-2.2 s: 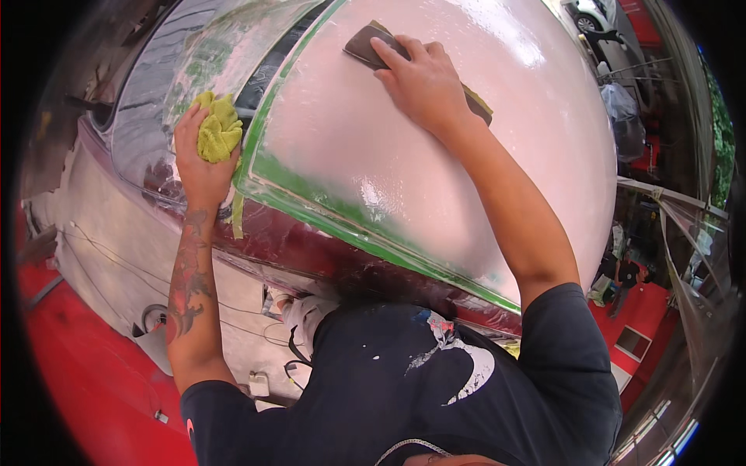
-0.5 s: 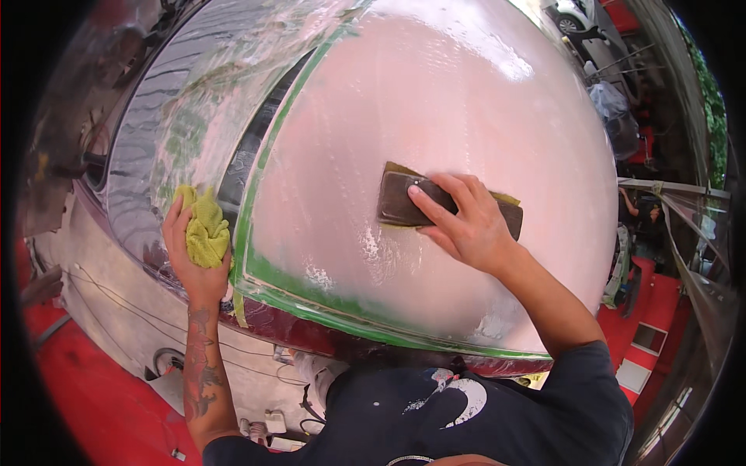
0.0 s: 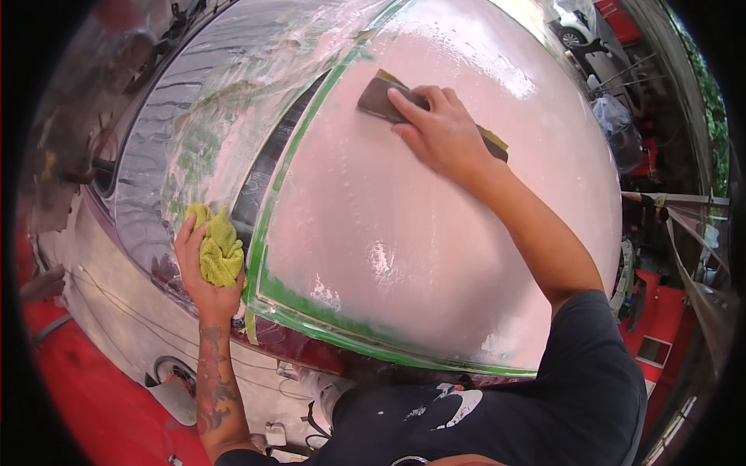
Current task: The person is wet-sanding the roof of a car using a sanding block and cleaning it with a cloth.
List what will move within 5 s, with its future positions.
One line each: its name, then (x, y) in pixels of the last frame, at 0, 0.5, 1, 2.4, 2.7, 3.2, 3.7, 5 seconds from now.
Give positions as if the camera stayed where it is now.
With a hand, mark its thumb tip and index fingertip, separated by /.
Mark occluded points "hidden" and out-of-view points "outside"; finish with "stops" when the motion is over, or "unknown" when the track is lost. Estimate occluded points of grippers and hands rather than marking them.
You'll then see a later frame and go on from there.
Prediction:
dark sanding block with yellow sandpaper: (432, 118) (423, 57) (433, 52) (381, 174) (391, 161) (393, 295) (390, 268) (482, 246)
right hand: (401, 124)/(397, 90) (396, 66)/(397, 43) (406, 61)/(408, 41) (347, 188)/(336, 151) (363, 182)/(344, 146) (368, 310)/(339, 286) (365, 277)/(341, 245) (456, 256)/(470, 217)

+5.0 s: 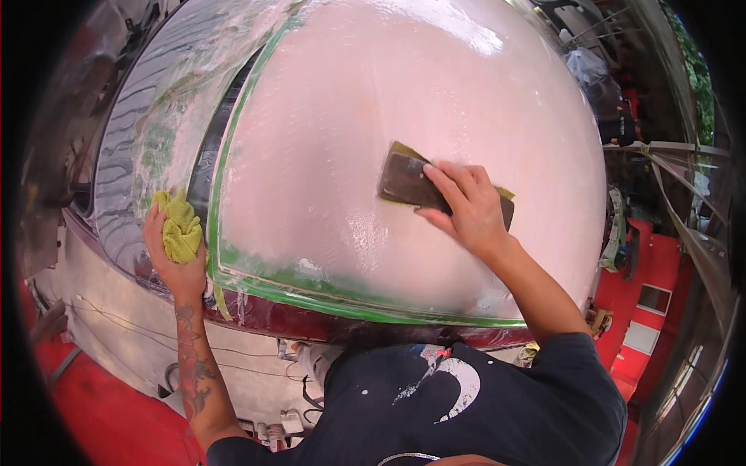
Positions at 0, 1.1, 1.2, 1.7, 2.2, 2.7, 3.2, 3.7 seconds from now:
dark sanding block with yellow sandpaper: (446, 191) (424, 7) (419, 3) (418, 27) (403, 91) (413, 115) (428, 85) (395, 181)
yellow-green cloth: (179, 227) (183, 235) (183, 236) (181, 239) (182, 240) (183, 227) (192, 209) (190, 217)
left hand: (193, 235)/(163, 208) (196, 244)/(168, 214) (198, 245)/(169, 214) (198, 245)/(164, 217) (197, 248)/(166, 217) (198, 234)/(168, 207) (209, 218)/(175, 191) (209, 224)/(173, 198)
right hand: (421, 204)/(428, 161) (403, 15)/outside (396, 9)/outside (401, 40)/(395, 16) (387, 106)/(366, 79) (391, 131)/(380, 97) (400, 104)/(393, 73) (382, 199)/(366, 163)

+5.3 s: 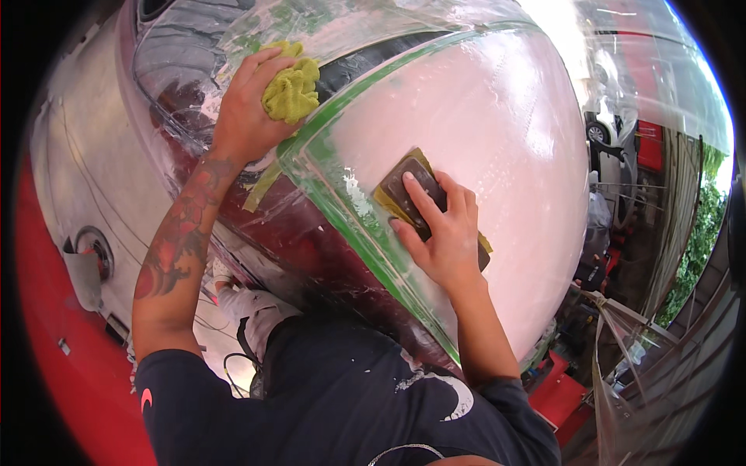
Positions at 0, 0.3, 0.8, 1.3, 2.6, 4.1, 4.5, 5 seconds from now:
dark sanding block with yellow sandpaper: (434, 211) (437, 201) (395, 185) (419, 207) (462, 113) (449, 211) (514, 156) (453, 274)
yellow-green cloth: (290, 85) (285, 85) (286, 86) (284, 86) (280, 89) (274, 86) (276, 87) (262, 85)
left hand: (302, 109)/(297, 60) (296, 109)/(292, 60) (296, 111)/(291, 62) (295, 111)/(291, 62) (287, 112)/(290, 60) (281, 105)/(285, 58) (277, 103)/(283, 56) (265, 100)/(271, 55)
right hand: (405, 218)/(417, 177) (411, 199)/(409, 160) (359, 175)/(354, 133) (382, 202)/(385, 160) (429, 107)/(436, 73) (418, 208)/(428, 177) (483, 144)/(501, 125) (421, 274)/(444, 247)

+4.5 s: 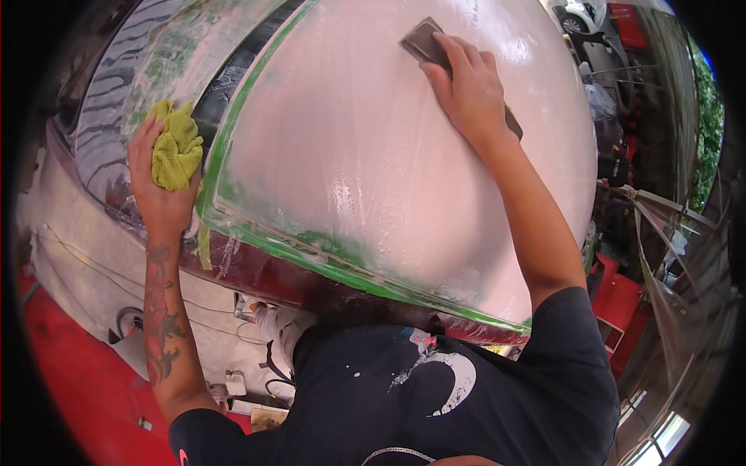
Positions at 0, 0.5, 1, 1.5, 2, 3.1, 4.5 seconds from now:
dark sanding block with yellow sandpaper: (463, 78) (441, 240) (484, 59) (482, 62) (465, 168) (514, 104) (491, 69)
yellow-green cloth: (176, 147) (165, 152) (165, 153) (165, 154) (163, 149) (161, 142) (159, 150)
right hand: (421, 80)/(431, 49) (408, 250)/(417, 216) (473, 55)/(478, 34) (472, 72)/(478, 44) (452, 195)/(458, 162) (502, 121)/(508, 95) (483, 83)/(484, 56)

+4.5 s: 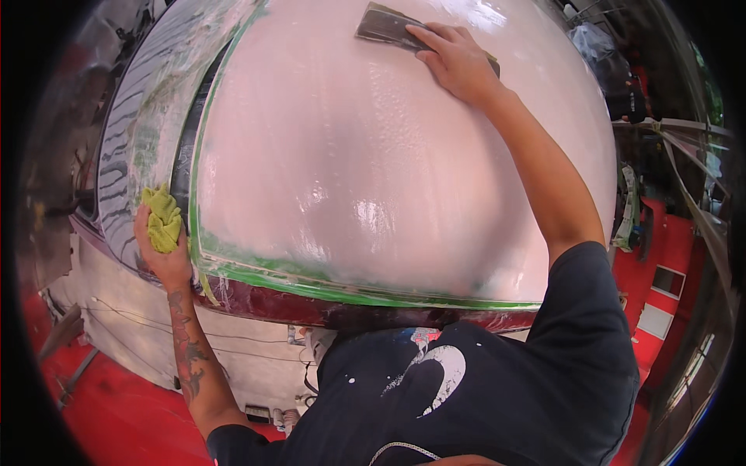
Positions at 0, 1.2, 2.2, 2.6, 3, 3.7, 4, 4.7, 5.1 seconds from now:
dark sanding block with yellow sandpaper: (428, 43) (404, 211) (314, 114) (303, 85) (357, 205) (451, 226) (446, 70) (480, 80) (488, 124)
yellow-green cloth: (162, 219) (164, 221) (170, 212) (170, 214) (170, 217) (161, 221) (159, 223) (153, 230) (149, 229)
left hand: (176, 225)/(146, 204) (178, 223)/(147, 205) (189, 216)/(154, 196) (190, 218)/(153, 196) (185, 220)/(153, 200) (174, 227)/(146, 206) (172, 230)/(145, 207) (167, 234)/(139, 214) (164, 232)/(136, 215)
right hand: (427, 60)/(414, 33) (413, 223)/(388, 202) (314, 134)/(283, 108) (306, 103)/(275, 80) (365, 218)/(332, 195) (449, 241)/(441, 209) (445, 89)/(434, 60) (481, 96)/(475, 71) (484, 144)/(481, 113)

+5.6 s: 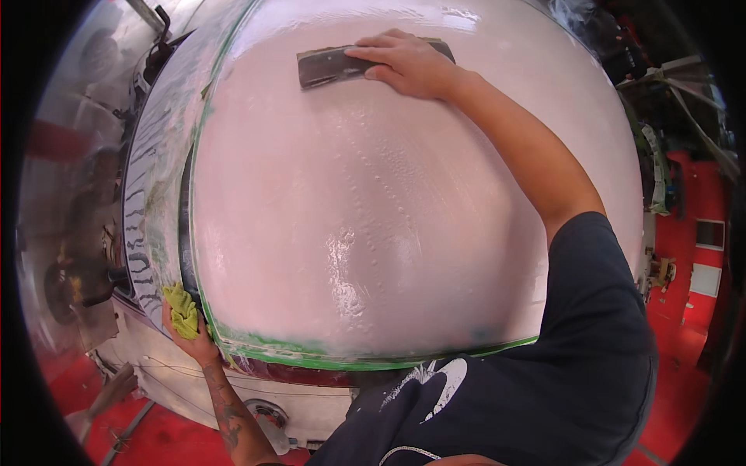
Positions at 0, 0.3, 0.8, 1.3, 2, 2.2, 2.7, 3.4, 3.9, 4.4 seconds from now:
dark sanding block with yellow sandpaper: (375, 61) (405, 137) (411, 165) (471, 216) (448, 156) (486, 187) (436, 123) (403, 67) (439, 73) (510, 199)
right hand: (377, 78)/(356, 59) (406, 159)/(382, 131) (422, 188)/(393, 161) (475, 229)/(457, 202) (456, 172)/(436, 147) (490, 203)/(476, 175) (446, 142)/(425, 116) (414, 86)/(392, 64) (452, 92)/(431, 68) (515, 208)/(503, 181)

